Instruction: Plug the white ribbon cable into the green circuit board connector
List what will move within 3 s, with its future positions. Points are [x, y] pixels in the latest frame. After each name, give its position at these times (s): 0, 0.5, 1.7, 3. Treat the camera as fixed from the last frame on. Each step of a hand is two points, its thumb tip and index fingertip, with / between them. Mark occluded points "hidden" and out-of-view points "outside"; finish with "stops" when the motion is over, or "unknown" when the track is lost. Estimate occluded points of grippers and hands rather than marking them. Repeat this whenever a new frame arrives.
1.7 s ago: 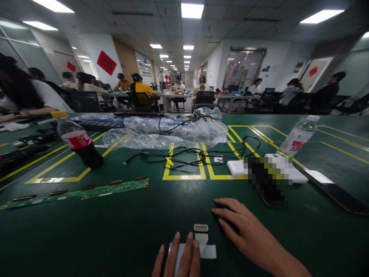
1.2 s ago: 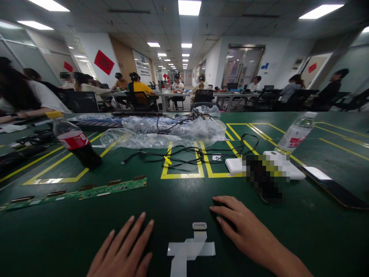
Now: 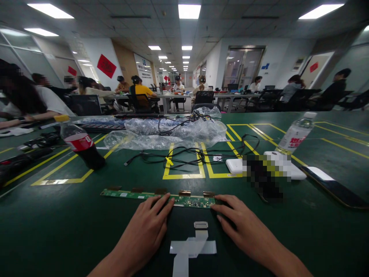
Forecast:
white ribbon cable: [190, 248] [194, 246] [193, 233] [194, 231]
long green circuit board: [164, 198] [179, 201] stops
left hand: [161, 219]/[175, 201] [179, 227]/[194, 210] [179, 234]/[195, 220] [179, 234]/[195, 216]
right hand: [222, 217]/[210, 208] [218, 227]/[204, 211] [220, 233]/[202, 215] [217, 236]/[201, 213]

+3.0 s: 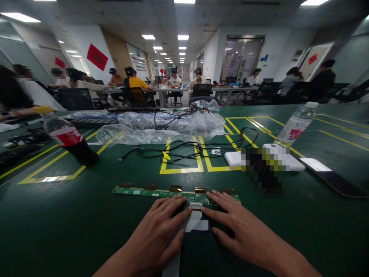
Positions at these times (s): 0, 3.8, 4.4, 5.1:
white ribbon cable: [192, 225] [188, 250] stops
long green circuit board: [176, 195] [66, 195] [105, 197] [161, 199]
left hand: [177, 229]/[193, 210] [153, 248]/[167, 220] unknown
right hand: [216, 230]/[200, 207] [220, 209]/[211, 202] [220, 210]/[211, 203] [217, 215]/[202, 204]

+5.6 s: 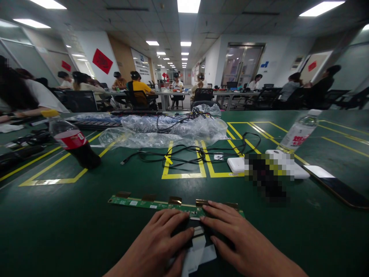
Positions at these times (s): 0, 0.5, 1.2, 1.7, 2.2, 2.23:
white ribbon cable: [194, 255] [193, 243] stops
left hand: [177, 246]/[196, 232] [177, 244]/[197, 220] [177, 247]/[198, 223] stops
right hand: [215, 240]/[197, 217] [216, 244]/[197, 221] [219, 243]/[202, 223] [219, 242]/[202, 220] stops

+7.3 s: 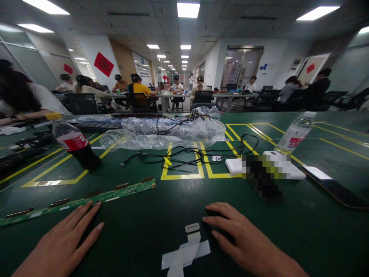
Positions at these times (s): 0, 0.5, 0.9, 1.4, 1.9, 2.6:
white ribbon cable: [184, 255] [185, 255] [189, 240] stops
long green circuit board: [80, 203] [150, 204] [161, 203] [163, 209] stops
left hand: [97, 228]/[99, 206] [158, 237]/[164, 213] [175, 235]/[182, 214] [177, 244]/[189, 215] [173, 247]/[192, 223] [171, 242]/[190, 221]
right hand: [215, 235]/[202, 220] [215, 248]/[196, 227] [211, 250]/[195, 224] unknown

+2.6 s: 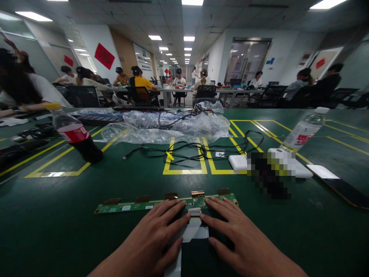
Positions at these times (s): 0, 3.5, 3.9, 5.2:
white ribbon cable: [190, 233] hidden [118, 231] [191, 243]
long green circuit board: [167, 204] [74, 191] [74, 191] hidden
right hand: [213, 243]/[200, 215] [227, 208]/[220, 211] [226, 210]/[219, 213] [224, 215]/[217, 219]

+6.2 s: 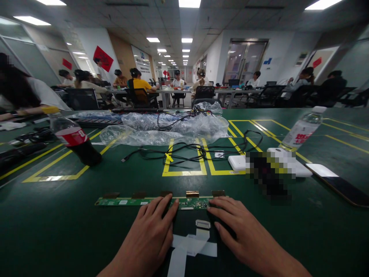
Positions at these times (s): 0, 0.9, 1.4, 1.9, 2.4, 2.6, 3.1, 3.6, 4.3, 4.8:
white ribbon cable: [191, 245] [191, 231] [191, 230] [191, 230] [191, 229] [191, 229] [191, 228] [177, 222] [90, 207] [89, 205]
long green circuit board: [162, 202] [174, 200] [173, 201] [174, 201] [172, 201] [172, 202] [172, 200] [157, 197] [74, 191] [70, 185]
left hand: [169, 223]/[179, 202] [179, 235]/[195, 213] [178, 237]/[194, 216] [177, 237]/[194, 215] [179, 239]/[194, 215] [179, 240]/[194, 215] [179, 233]/[194, 213] [170, 222]/[181, 205] [93, 196]/[98, 186] [83, 198]/[92, 184]
right hand: [219, 224]/[206, 210] [216, 229]/[200, 210] [214, 230]/[200, 213] [215, 229]/[200, 213] [215, 229]/[200, 212] [215, 230]/[199, 212] [214, 233]/[200, 211] [222, 219]/[208, 208] [224, 210]/[213, 206] [224, 208]/[213, 205]

